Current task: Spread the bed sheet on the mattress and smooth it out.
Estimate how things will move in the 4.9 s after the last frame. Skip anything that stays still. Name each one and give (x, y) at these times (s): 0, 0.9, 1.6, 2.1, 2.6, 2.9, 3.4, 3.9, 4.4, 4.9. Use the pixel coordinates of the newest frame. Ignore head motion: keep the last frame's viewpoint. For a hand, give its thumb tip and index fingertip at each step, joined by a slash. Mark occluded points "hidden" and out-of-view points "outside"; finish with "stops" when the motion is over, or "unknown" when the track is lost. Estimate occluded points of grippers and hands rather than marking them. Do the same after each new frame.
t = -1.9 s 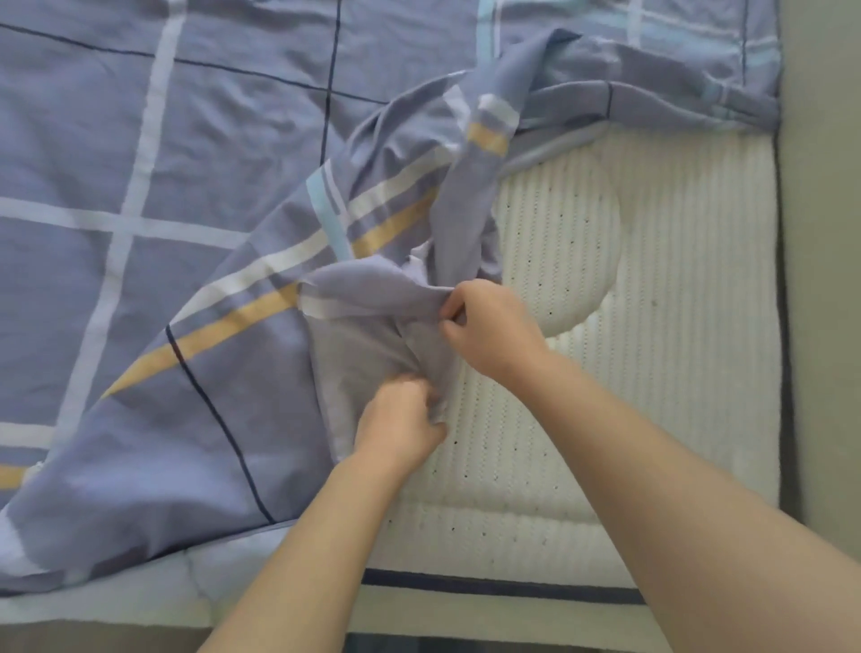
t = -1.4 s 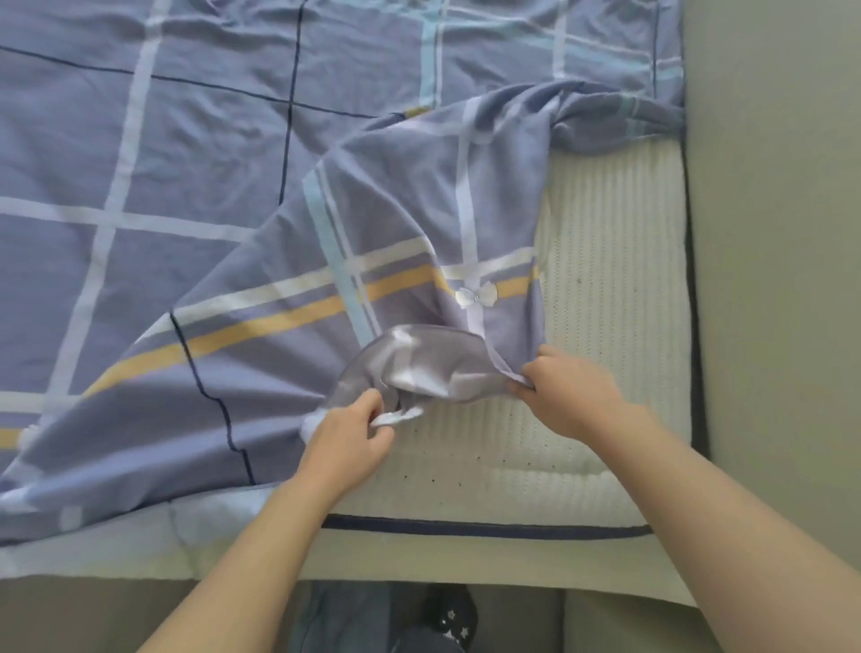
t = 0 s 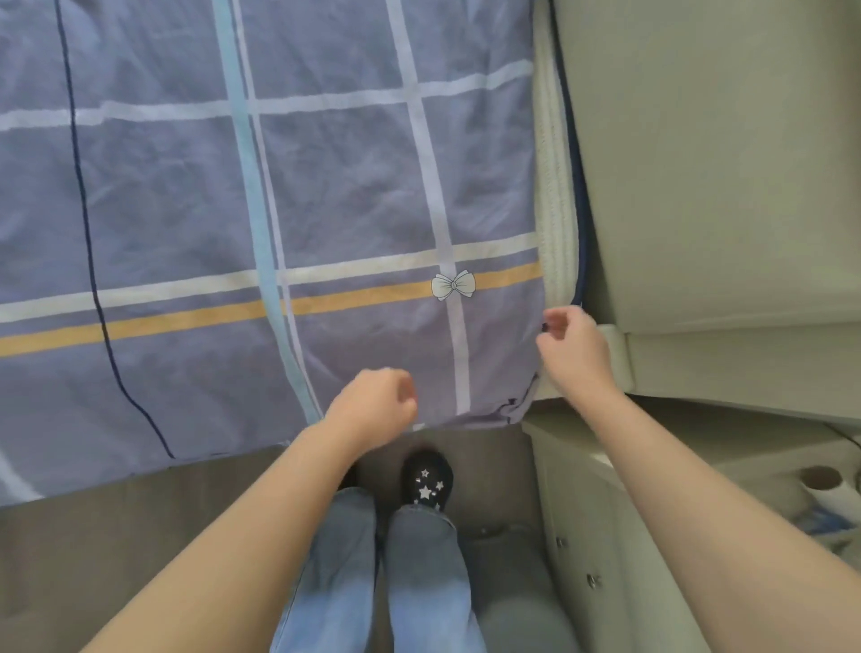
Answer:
purple plaid bed sheet: (269, 229) (238, 187) (323, 154) (374, 185) (378, 186) (353, 156) (367, 127) (386, 79) (368, 63) (361, 66)
left hand: (405, 397)/(413, 400) (421, 263)/(434, 293) (451, 318)/(459, 322) (486, 308)/(488, 279) (483, 284)/(486, 274) (447, 236)/(449, 201) (452, 167)/(449, 140) (469, 150)/(450, 76) (466, 149)/(445, 80) (462, 151)/(443, 85)
right hand: (544, 334)/(543, 312) (485, 245)/(475, 259) (640, 332)/(638, 324) (569, 312)/(557, 281) (560, 293)/(594, 263) (552, 277)/(575, 265) (545, 167)/(571, 115) (533, 165)/(571, 151) (510, 61)/(537, 9) (514, 65)/(560, 26)

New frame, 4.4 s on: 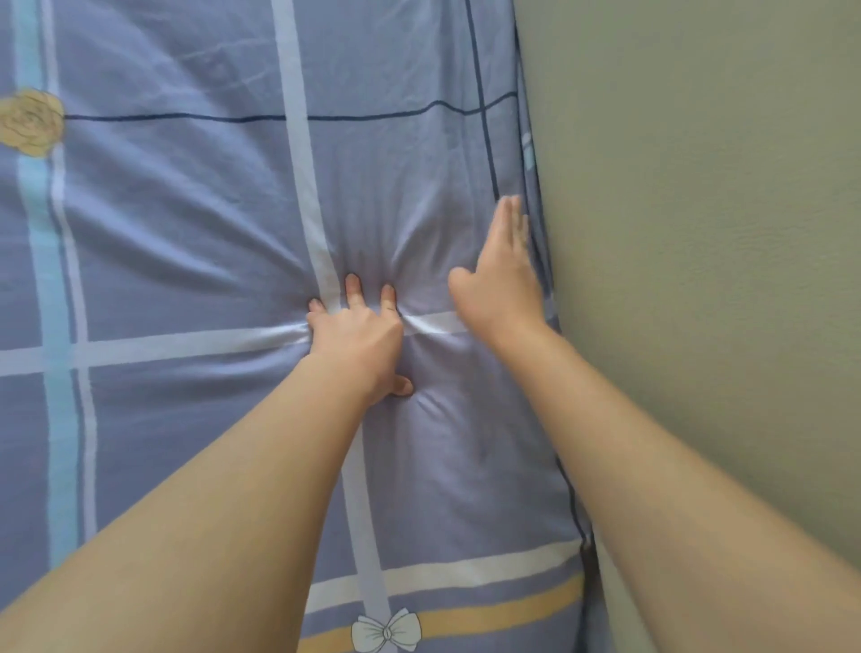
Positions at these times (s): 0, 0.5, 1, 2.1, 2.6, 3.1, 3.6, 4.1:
purple plaid bed sheet: (262, 269) (255, 268) (260, 264) (321, 405) (317, 513) (281, 553) outside (283, 600)
left hand: (410, 382)/(385, 277) (405, 379)/(382, 280) (405, 377)/(383, 283) (390, 413)/(387, 347) outside/(449, 612) outside outside outside/(329, 645)
right hand: (474, 271)/(516, 198) (484, 264)/(551, 211) (464, 188)/(519, 132) (503, 479)/(564, 428) outside/(578, 602) outside outside outside/(571, 595)

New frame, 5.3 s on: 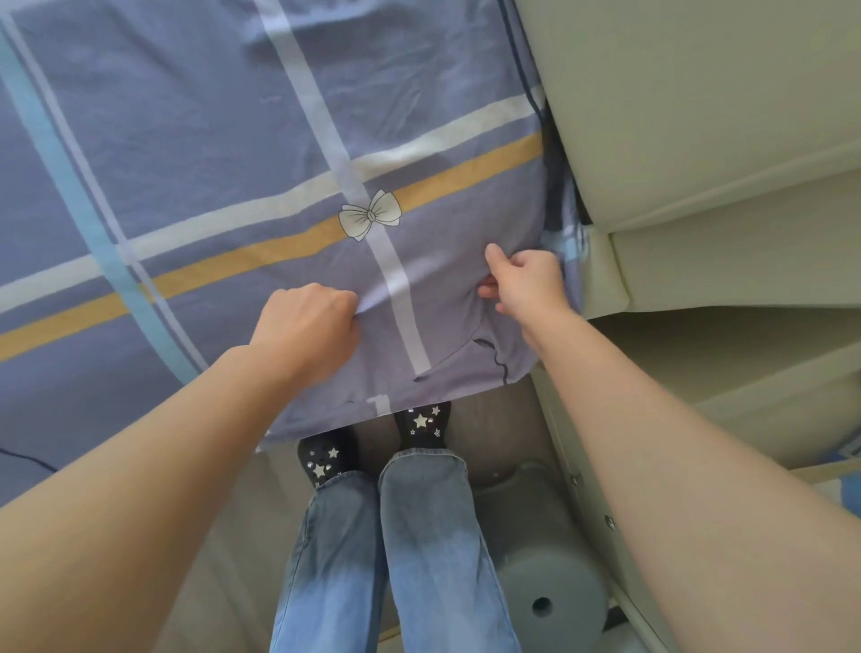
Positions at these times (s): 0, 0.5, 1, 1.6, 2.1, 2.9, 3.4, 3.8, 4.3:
purple plaid bed sheet: (276, 209) (229, 184) stops
left hand: (342, 306)/(332, 321) (360, 353)/(356, 356) outside/(26, 469) outside outside outside outside outside outside
right hand: (488, 243)/(487, 277) (552, 328)/(536, 341) (213, 363)/(192, 377) outside outside outside outside outside outside

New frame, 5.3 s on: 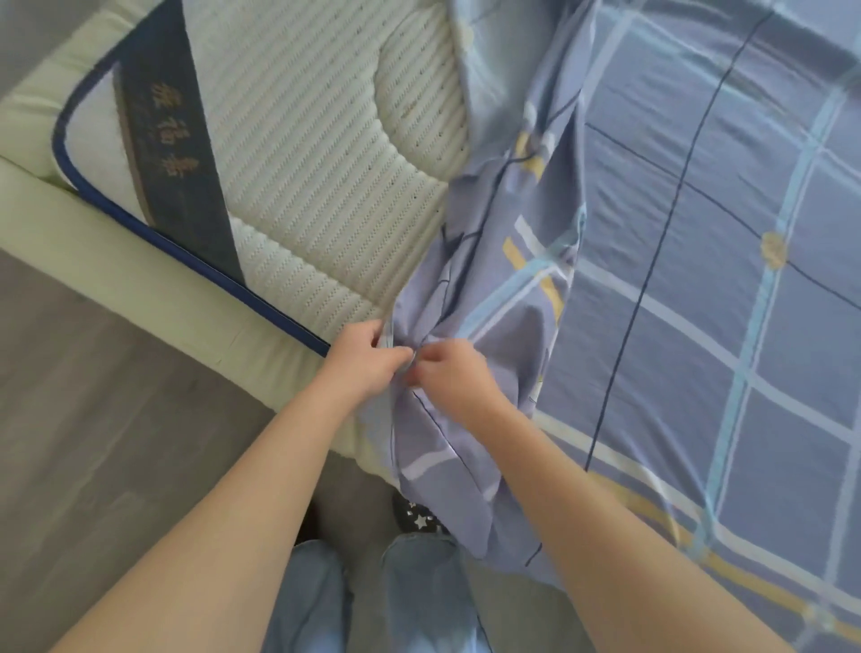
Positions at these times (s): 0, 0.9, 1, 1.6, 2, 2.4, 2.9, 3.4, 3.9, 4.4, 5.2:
purple plaid bed sheet: (659, 296) (524, 186) (489, 194) (204, 34) outside outside outside (119, 45) (249, 169) (243, 144) (137, 43)
left hand: (408, 351)/(407, 351) (166, 234)/(171, 222) (149, 235)/(159, 219) outside outside outside outside outside (72, 202)/(61, 201) outside (3, 29)/outside
right hand: (422, 374)/(413, 392) (314, 372)/(308, 393) (272, 265)/(284, 262) outside (3, 198)/outside (51, 86)/(46, 107) outside (17, 171)/(39, 183) (191, 261)/(211, 253) (147, 230)/(149, 234) (47, 67)/(40, 72)

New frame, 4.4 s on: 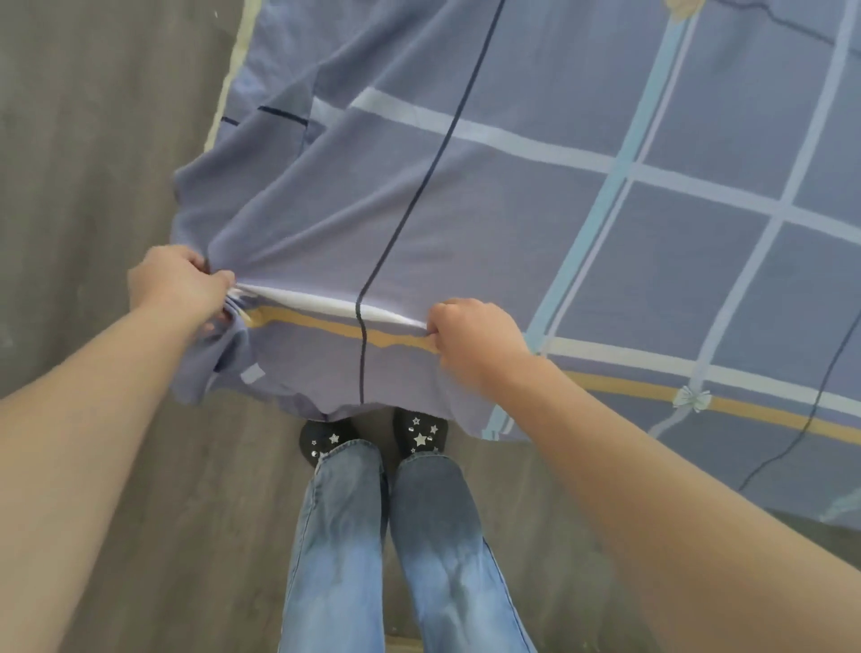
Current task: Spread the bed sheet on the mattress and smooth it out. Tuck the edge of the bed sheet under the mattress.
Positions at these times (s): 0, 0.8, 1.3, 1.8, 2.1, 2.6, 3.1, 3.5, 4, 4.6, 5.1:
purple plaid bed sheet: (552, 215) (433, 127) (393, 99) (412, 141) (398, 197) outside stops
left hand: (225, 275)/(216, 283) (190, 124)/(208, 55) (138, 51)/(144, 5) (201, 225)/(183, 209) (203, 241)/(181, 243) outside unknown
right hand: (445, 331)/(434, 330) (303, 178)/(280, 181) (292, 159)/(273, 163) (275, 266)/(310, 277) (326, 274)/(331, 284) (178, 203)/(157, 221) unknown

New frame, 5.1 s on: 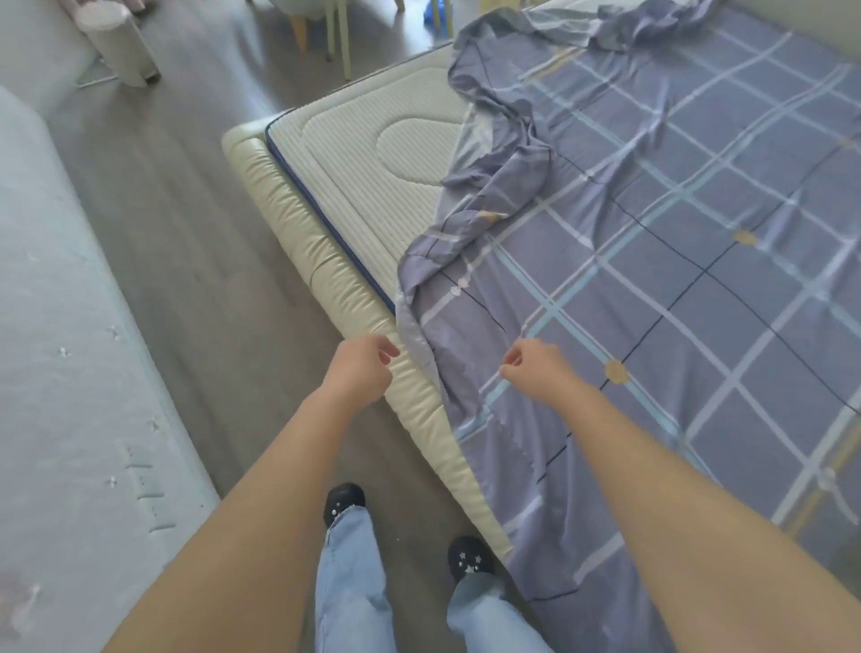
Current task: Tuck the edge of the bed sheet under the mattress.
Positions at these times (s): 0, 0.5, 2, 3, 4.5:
purple plaid bed sheet: (652, 283) (652, 283) (652, 283) (652, 283) (534, 288)
left hand: (371, 366)/(394, 352) (403, 353)/(423, 348) (364, 391)/(368, 399) (344, 250)/(354, 253) (399, 182)/(401, 193)
right hand: (506, 364)/(507, 365) (490, 429)/(488, 427) (429, 475)/(419, 476) (387, 278)/(399, 269) (377, 226)/(373, 222)

